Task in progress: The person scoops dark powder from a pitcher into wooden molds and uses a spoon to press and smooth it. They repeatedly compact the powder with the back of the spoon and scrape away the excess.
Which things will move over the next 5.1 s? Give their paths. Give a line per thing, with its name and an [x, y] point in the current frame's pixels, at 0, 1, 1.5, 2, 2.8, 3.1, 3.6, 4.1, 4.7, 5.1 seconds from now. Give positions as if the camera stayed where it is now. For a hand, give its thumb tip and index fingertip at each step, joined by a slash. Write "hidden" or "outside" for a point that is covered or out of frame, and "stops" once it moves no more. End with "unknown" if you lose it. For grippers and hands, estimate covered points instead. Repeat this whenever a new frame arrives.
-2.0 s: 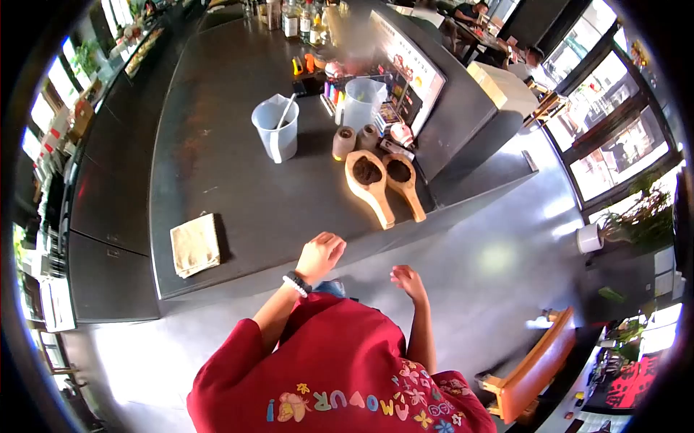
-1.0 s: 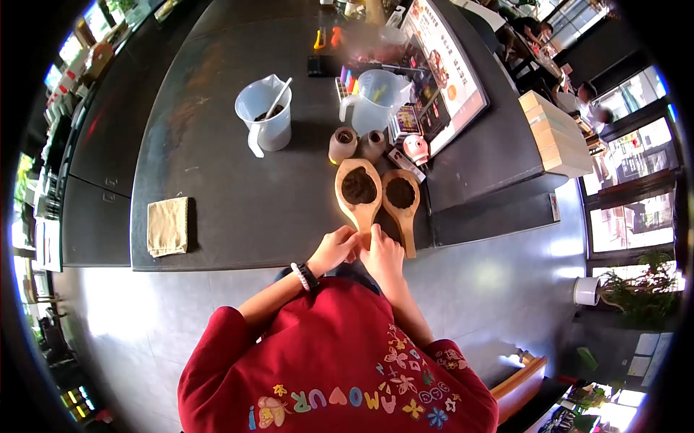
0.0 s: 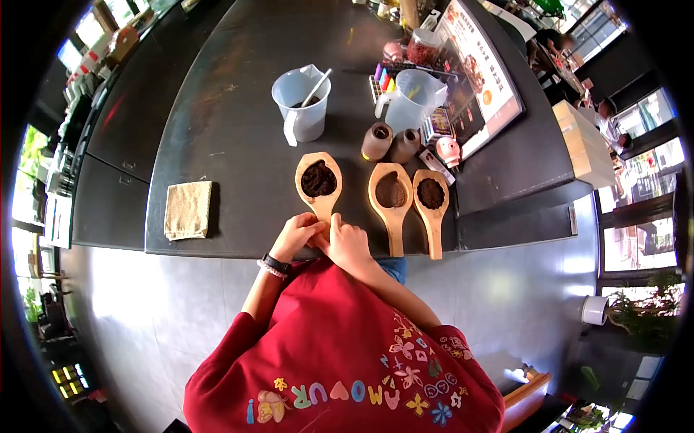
metal spoon: [316, 89] [298, 90] [349, 133] [326, 182] [329, 179] [330, 171] [332, 171] [339, 164] [338, 171] [330, 170]
left hand: [321, 223]/[323, 227] [303, 218]/[299, 223] [306, 228]/[292, 206] [302, 231]/[289, 207] stops
right hand: [315, 236]/[336, 220] [298, 80]/[302, 80] [389, 126]/[382, 126] [355, 176]/[353, 179] [354, 175]/[353, 177] [356, 168]/[353, 171] [355, 169]/[354, 171] [363, 163]/[360, 164] [362, 170]/[359, 172] [357, 167]/[354, 170]

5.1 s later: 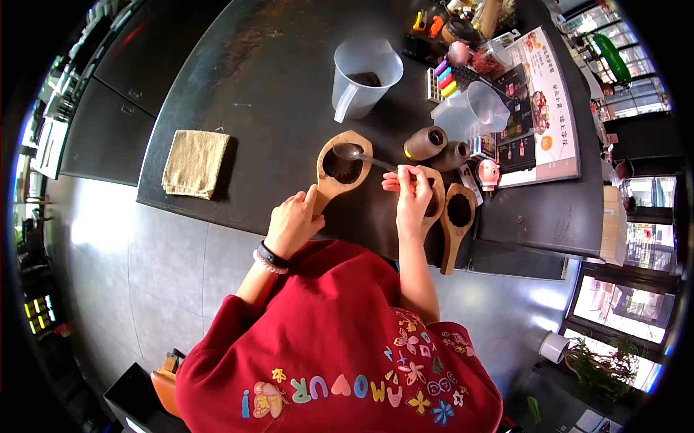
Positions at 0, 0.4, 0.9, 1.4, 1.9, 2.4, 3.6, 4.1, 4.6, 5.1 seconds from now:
metal spoon: [372, 160] [365, 166] [364, 168] [365, 171] [374, 176] [379, 175] [363, 173] [362, 176] [369, 169] [368, 169]
right hand: [404, 167]/[398, 169] [395, 171]/[390, 174] [390, 173]/[388, 172] [382, 180]/[384, 176] [387, 187]/[387, 180] [393, 186]/[391, 176] [388, 182]/[383, 175] [383, 183]/[379, 177] [390, 180]/[386, 173] [389, 180]/[385, 173]

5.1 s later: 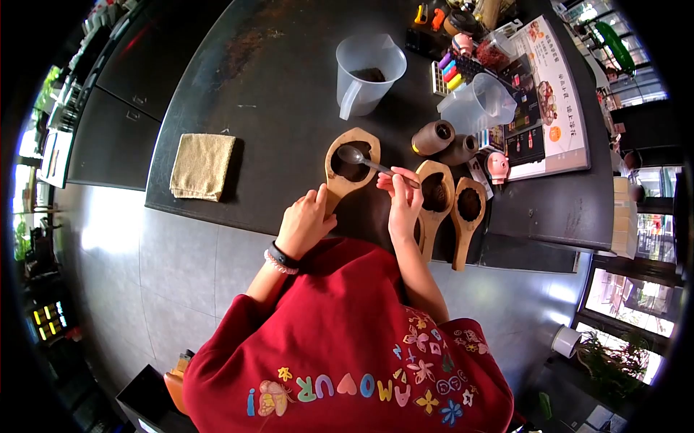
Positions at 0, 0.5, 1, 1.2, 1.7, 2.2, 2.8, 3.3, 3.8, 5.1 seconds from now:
large wooden mold with dark powder: [349, 169] [345, 169] [329, 170] [330, 171] [331, 171] [330, 171] [329, 171] [330, 172] [331, 175] [348, 188]
metal spoon: [375, 166] [378, 170] [367, 178] [358, 179] [358, 186] [360, 177] [369, 168] [371, 170] [370, 165] [361, 157]
left hand: [332, 217]/[322, 185] [320, 213]/[317, 183] [279, 188]/[293, 166] [280, 189]/[293, 166] [279, 189]/[292, 166] [281, 189]/[293, 166] [281, 190]/[293, 165] [280, 190]/[294, 165] [283, 194]/[294, 172] [377, 238]/[371, 230]
right hand: [397, 176]/[393, 169] [405, 180]/[399, 173] [393, 184]/[386, 177] [386, 186]/[379, 179] [381, 191]/[375, 186] [386, 183]/[380, 177] [394, 176]/[387, 170] [395, 176]/[389, 170] [396, 172]/[390, 166] [385, 168]/[380, 162]

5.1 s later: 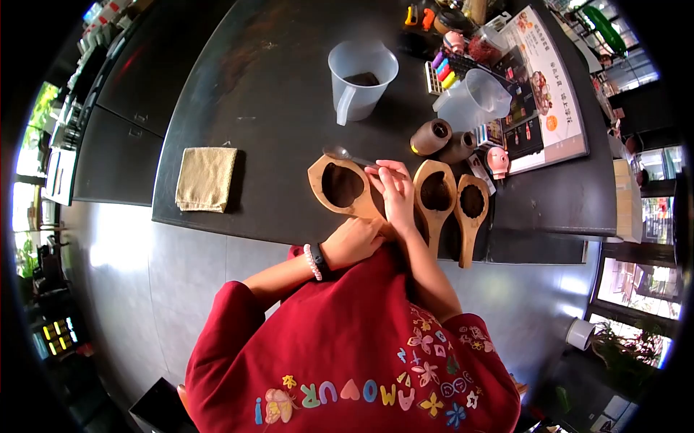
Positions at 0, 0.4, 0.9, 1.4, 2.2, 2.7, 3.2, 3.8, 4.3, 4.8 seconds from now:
metal spoon: [360, 161] [366, 176] [352, 192] [352, 192] [361, 186] [368, 184] [368, 185] [370, 180] [373, 175] [366, 175]
left hand: [381, 241]/[375, 232] [377, 249]/[374, 241] [319, 202]/[317, 200] [309, 193]/[308, 193] [310, 193]/[308, 193] [312, 194]/[310, 194] [314, 194]/[312, 194] [313, 195]/[311, 195] [320, 201]/[316, 201] [314, 195]/[303, 187]
right hand: [384, 170]/[379, 164] [383, 186]/[380, 179] [360, 209]/[363, 200] [361, 210]/[364, 200] [380, 200]/[377, 192] [390, 193]/[386, 189] [390, 191]/[385, 188] [395, 181]/[390, 180] [399, 182]/[394, 179] [390, 182]/[385, 179]

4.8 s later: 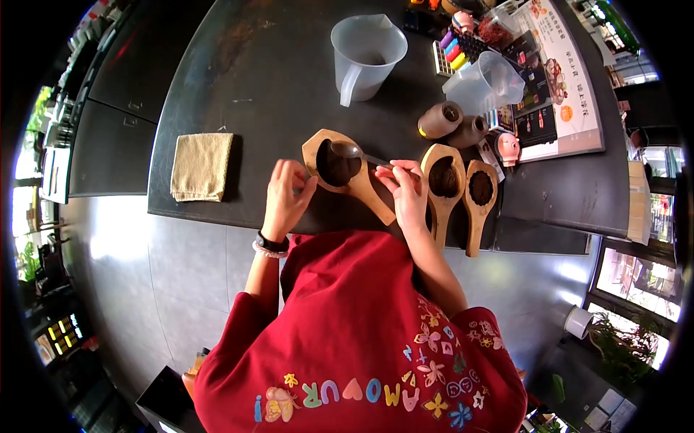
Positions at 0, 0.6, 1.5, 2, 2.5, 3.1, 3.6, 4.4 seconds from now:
metal spoon: [372, 159] [370, 164] [365, 162] [375, 165] [368, 166] [371, 166] [369, 168] [359, 175]
left hand: [316, 181]/[304, 172] [329, 194]/[310, 150] [331, 190]/[309, 148] [335, 193]/[310, 149] [335, 194]/[311, 151] [345, 216]/[344, 187] [381, 254]/[392, 226] [379, 254]/[387, 230]
right hand: [397, 168]/[392, 164] [394, 173]/[390, 170] [390, 169]/[384, 166] [403, 171]/[397, 166] [390, 174]/[390, 168] [389, 182]/[377, 166] [389, 186]/[378, 169] [378, 192]/[367, 175]

